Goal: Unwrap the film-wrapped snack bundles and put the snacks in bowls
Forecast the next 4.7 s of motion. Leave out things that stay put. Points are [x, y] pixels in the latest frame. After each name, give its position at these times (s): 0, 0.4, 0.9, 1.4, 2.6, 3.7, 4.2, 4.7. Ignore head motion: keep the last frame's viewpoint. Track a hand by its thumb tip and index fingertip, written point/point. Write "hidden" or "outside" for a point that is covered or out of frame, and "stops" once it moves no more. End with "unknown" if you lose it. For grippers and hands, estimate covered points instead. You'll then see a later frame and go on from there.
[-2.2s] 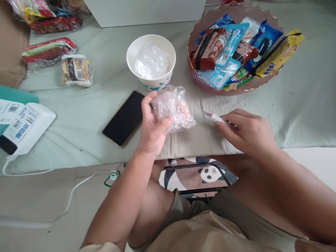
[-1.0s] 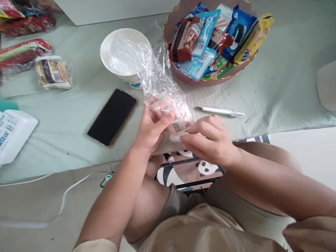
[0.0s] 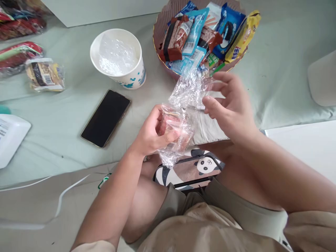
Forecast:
pink and white snack packet bundle: [175, 128] [176, 123] [188, 125] [174, 130] [280, 18] [209, 56] stops
clear plastic film: [185, 105] [193, 95] [184, 99] [167, 103] [165, 128] [160, 139] [183, 119] [165, 111]
left hand: [182, 133]/[173, 114] [185, 125]/[170, 102] [186, 125]/[171, 122] [150, 110]/[147, 120] [133, 107]/[132, 114] [147, 113]/[143, 125] [130, 112]/[145, 107] [167, 169]/[149, 151]
right hand: [204, 94]/[209, 85] [216, 77]/[224, 84] [185, 72]/[191, 75] [188, 131]/[166, 120] [220, 61]/outside [186, 112]/[188, 110] [221, 79]/[230, 83] [213, 83]/[222, 84]

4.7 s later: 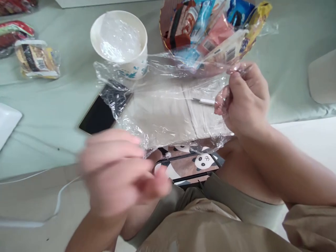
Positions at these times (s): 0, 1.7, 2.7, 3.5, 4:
clear plastic film: [171, 102] [194, 95] [198, 104] [195, 118] [179, 121]
left hand: [176, 157]/[156, 139] [152, 94]/[147, 98] [143, 94]/[137, 96] [133, 91]/[134, 96] [149, 118]/[150, 95]
right hand: [223, 71]/[232, 74] [236, 111]/[223, 94] unknown

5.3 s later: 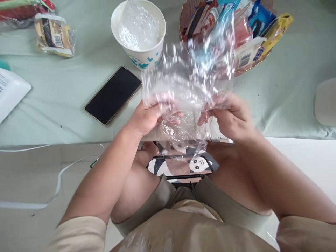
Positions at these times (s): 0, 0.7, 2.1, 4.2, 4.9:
clear plastic film: [188, 87] [189, 103] [170, 83] [140, 30] [140, 30]
yellow snack bundle with black band: [55, 35] [55, 35] [55, 35] [201, 105] [181, 97]
clear plastic film: [57, 36] [57, 36] [57, 36] [205, 104] [184, 96]
left hand: [177, 103]/[175, 108] [181, 111]/[176, 98] [155, 92]/[158, 94] [186, 118]/[188, 100] [183, 104]/[182, 85]
right hand: [208, 106]/[204, 111] [190, 109]/[194, 106] [174, 81]/[177, 72] [185, 130]/[199, 120] [209, 103]/[208, 108]

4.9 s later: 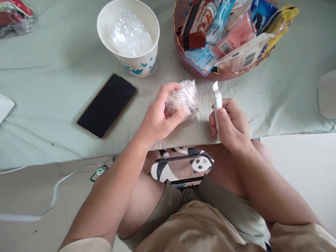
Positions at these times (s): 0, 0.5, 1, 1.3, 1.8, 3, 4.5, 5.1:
white craft knife: [218, 105] [198, 123] [193, 125] [212, 106] [215, 105] stops
yellow snack bundle with black band: [181, 100] [183, 103] [172, 97] [165, 93] [187, 119] [178, 102] [186, 126] [196, 125]
clear plastic film: [183, 99] [185, 100] [174, 93] [166, 90] [188, 116] [186, 107] [175, 137] [190, 125]
left hand: [185, 110]/[182, 90] [183, 115]/[186, 94] [175, 105]/[164, 82] [153, 89]/[155, 78] [182, 113]/[194, 104] [178, 103]/[174, 91] [185, 106]/[186, 98] [195, 137]/[194, 105]
right hand: [213, 108]/[211, 112] [188, 115]/[189, 129] [184, 131]/[192, 146] [208, 113]/[207, 108] [195, 118]/[192, 111] [212, 126]/[212, 104] [199, 130]/[191, 120] [226, 90]/[222, 99]

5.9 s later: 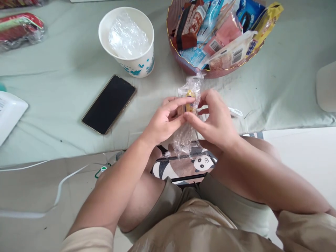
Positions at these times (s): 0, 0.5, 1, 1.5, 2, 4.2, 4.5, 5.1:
yellow snack bundle with black band: [190, 102] [176, 95] [171, 94] [185, 98] [183, 100] outside stops
clear plastic film: [187, 119] [184, 110] [187, 108] [183, 118] [174, 122] [166, 110] [171, 116] [195, 98]
left hand: [192, 115]/[192, 100] [173, 99]/[165, 88] [166, 92]/[160, 96] [176, 93]/[172, 106] [162, 89]/[163, 105] [143, 84]/[137, 96] [151, 85]/[147, 98] [167, 125]/[164, 90]
right hand: [184, 112]/[194, 109] [229, 90]/[241, 87] [231, 102]/[232, 96] [189, 115]/[190, 109] [187, 109]/[188, 105] [194, 115]/[209, 76] [190, 105]/[190, 104] [251, 66]/[242, 93]

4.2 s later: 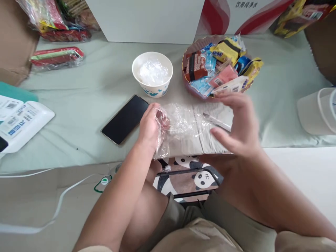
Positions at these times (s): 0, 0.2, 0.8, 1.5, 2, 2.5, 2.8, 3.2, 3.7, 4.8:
clear plastic film: [180, 125] [184, 131] [205, 117] [192, 127] [205, 122] [218, 121] [215, 114] [211, 111] [201, 114] [199, 148]
left hand: [162, 103]/[158, 112] [169, 105]/[166, 115] [184, 137]/[179, 109] [156, 101]/[153, 111] [151, 110]/[164, 114] [183, 118]/[173, 128] [175, 111]/[167, 121] [169, 114]/[173, 122] [161, 113]/[164, 118] [182, 123]/[177, 110]
right hand: [207, 131]/[218, 103] [202, 123]/[200, 121] [247, 97]/[241, 116] [231, 132]/[237, 107] [248, 111]/[249, 118] [267, 96]/[266, 104] [272, 96]/[282, 85] [235, 124]/[280, 87] [233, 128]/[239, 98] unknown

